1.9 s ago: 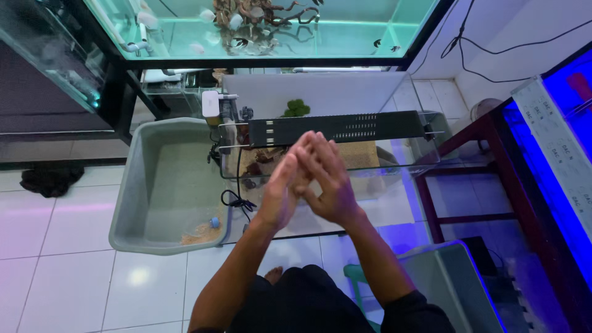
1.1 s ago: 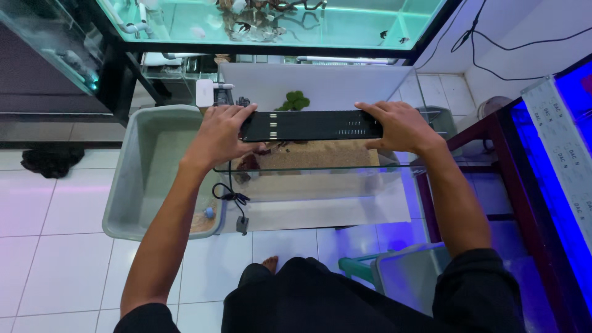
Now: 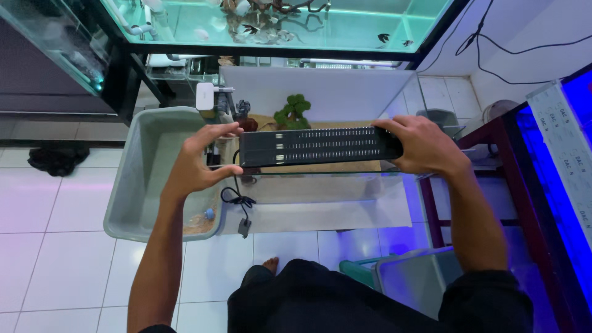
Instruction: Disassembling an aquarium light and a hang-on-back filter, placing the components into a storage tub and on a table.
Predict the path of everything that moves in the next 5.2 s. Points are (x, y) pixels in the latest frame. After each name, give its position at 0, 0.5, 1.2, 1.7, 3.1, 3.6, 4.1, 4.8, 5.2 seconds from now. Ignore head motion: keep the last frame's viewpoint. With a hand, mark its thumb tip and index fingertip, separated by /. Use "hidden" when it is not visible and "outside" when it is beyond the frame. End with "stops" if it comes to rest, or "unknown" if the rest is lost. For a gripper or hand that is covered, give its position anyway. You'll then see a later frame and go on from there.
black aquarium light bar with cord: (328, 146) (336, 167) (332, 209) (311, 224) (302, 330) (321, 307) (339, 284) (345, 281) (355, 272)
wire bracket with black clip: (220, 153) (214, 182) (222, 230) (212, 232) outside (248, 320) (256, 307) (248, 302) (235, 288)
wire bracket with black clip: hidden (468, 159) (454, 211) (414, 240) outside outside outside (385, 331) (392, 323)
left hand: (248, 184)/(240, 129) (246, 209)/(240, 154) (257, 255)/(246, 193) (236, 258)/(225, 200) outside/(245, 313) (266, 328)/(260, 296) (269, 316)/(266, 289) (256, 314)/(251, 286) (236, 300)/(229, 273)
right hand: (391, 164)/(373, 129) (399, 179)/(382, 146) (380, 219)/(364, 182) (355, 236)/(343, 200) (312, 313)/(293, 295) (323, 294)/(306, 275) (337, 288)/(317, 270) (340, 284)/(324, 266) (347, 277)/(336, 257)

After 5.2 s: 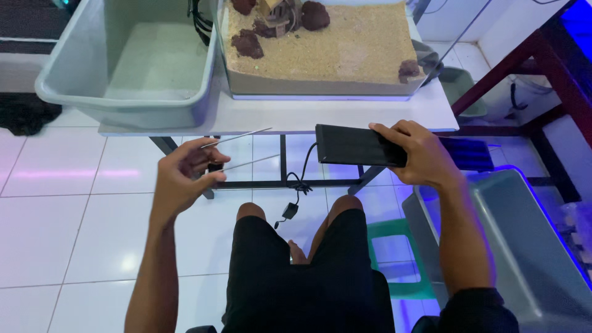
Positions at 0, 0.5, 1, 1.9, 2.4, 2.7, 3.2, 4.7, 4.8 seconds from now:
black aquarium light bar with cord: (402, 150) (381, 158) (369, 168) (376, 172) (371, 171) (372, 170) (363, 169) (277, 146) (259, 146)
wire bracket with black clip: (226, 161) (247, 152) (279, 130) (294, 114) (292, 113) (290, 109) (282, 112) stops
wire bracket with black clip: (497, 157) (466, 161) (457, 165) (466, 160) (459, 158) (459, 159) (450, 157) (405, 152) (399, 155)
left hand: (229, 184)/(217, 146) (226, 139)/(261, 136) (262, 131)/(274, 123) (290, 126)/(257, 116) (291, 124)/(259, 102) (292, 121)/(264, 109) (281, 125)/(256, 115) (202, 138)/(224, 125) (185, 139)/(205, 126)
right hand: (387, 170)/(373, 133) (373, 174)/(356, 141) (362, 183)/(345, 150) (364, 188)/(346, 156) (359, 187)/(340, 156) (359, 187)/(342, 154) (353, 186)/(333, 154) (334, 166)/(327, 132) (341, 163)/(334, 134)

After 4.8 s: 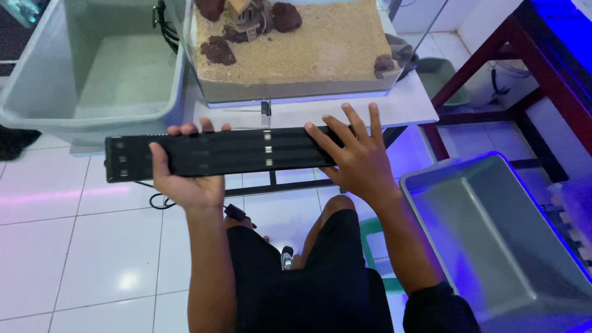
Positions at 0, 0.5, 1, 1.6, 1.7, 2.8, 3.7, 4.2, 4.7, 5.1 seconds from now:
black aquarium light bar with cord: (231, 152) (201, 166) (192, 170) (215, 180) (220, 182) (244, 190) (262, 179) (282, 160) (312, 140) (308, 124)
wire bracket with black clip: (373, 149) (346, 162) (355, 164) (339, 117) (333, 115) (317, 109) (315, 105) stops
left hand: (152, 150)/(173, 135) (122, 164)/(140, 148) (114, 169)/(129, 158) (142, 172)/(160, 160) (147, 173)/(166, 161) (167, 171)/(188, 161) (203, 157)/(223, 151) (273, 162)/(260, 142) (262, 155)/(244, 135) (277, 153)/(290, 150)
right hand: (319, 162)/(307, 133) (320, 192)/(326, 143) (338, 194)/(337, 148) (328, 129)/(331, 112) (321, 121)/(322, 108) (309, 139)/(300, 127) (309, 219)/(291, 159) (308, 203)/(307, 156) (312, 199)/(329, 141) (302, 192)/(327, 138)

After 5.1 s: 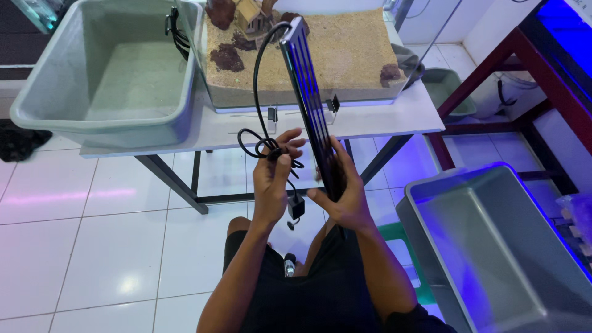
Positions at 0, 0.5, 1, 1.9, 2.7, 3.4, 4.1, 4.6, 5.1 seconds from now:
black aquarium light bar with cord: (317, 130) (284, 147) (269, 146) (252, 194) (275, 197) (292, 194) (295, 179) (301, 188) (315, 183)
left hand: (286, 158)/(299, 155) (325, 169)/(297, 143) (289, 152)/(283, 127) (253, 210)/(283, 175) (279, 220)/(293, 196) (300, 213)/(294, 187) (279, 162)/(265, 151) (295, 164)/(269, 154) (311, 160)/(286, 143)
right hand: (310, 197)/(336, 144) (295, 199)/(306, 148) (331, 198)/(319, 158) (325, 167)/(311, 170) (317, 170)/(303, 140) (310, 168)/(305, 133) (288, 222)/(298, 164) (295, 219)/(296, 180) (311, 207)/(308, 177)

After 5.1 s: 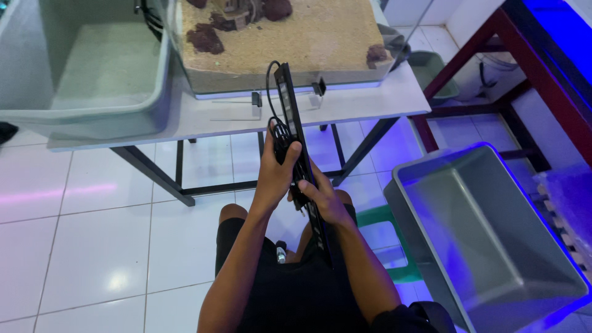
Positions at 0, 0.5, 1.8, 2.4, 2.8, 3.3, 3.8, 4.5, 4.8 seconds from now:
black aquarium light bar with cord: (303, 166) (362, 163) (518, 280) (485, 296) (478, 297) (481, 297) (482, 295) stops
left hand: (299, 142)/(272, 125) (360, 140)/(351, 126) (538, 250)/(541, 243) (520, 266)/(510, 278) (513, 286)/(500, 288) (513, 290)/(502, 289) (520, 285)/(495, 264) (515, 297)/(499, 277) (518, 301)/(501, 281)
right hand: (300, 191)/(296, 161) (356, 179)/(364, 145) (509, 272)/(554, 274) (491, 274)/(514, 287) (482, 275)/(504, 290) (482, 278)/(503, 290) (479, 278)/(498, 284) (490, 291)/(508, 289) (500, 305)/(546, 312)

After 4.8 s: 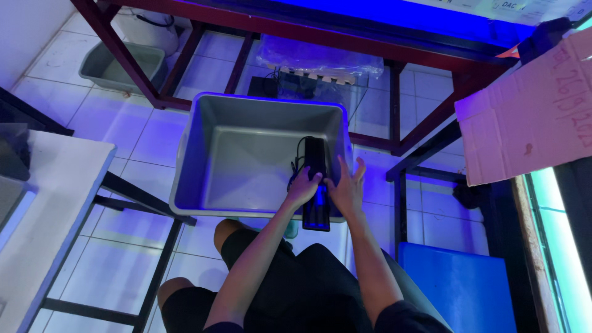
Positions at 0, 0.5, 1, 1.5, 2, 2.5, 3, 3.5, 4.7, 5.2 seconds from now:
black aquarium light bar with cord: (315, 183) (310, 182) (309, 184) (303, 185) stops
left hand: (327, 173)/(313, 167) (322, 178)/(307, 168) (312, 170)/(304, 164) (257, 165)/(250, 149) (87, 274)/(67, 251) outside outside outside outside outside
right hand: (327, 185)/(340, 159) (334, 188)/(335, 160) (312, 178)/(313, 159) (263, 178)/(261, 157) (121, 295)/(93, 243) outside outside outside outside outside

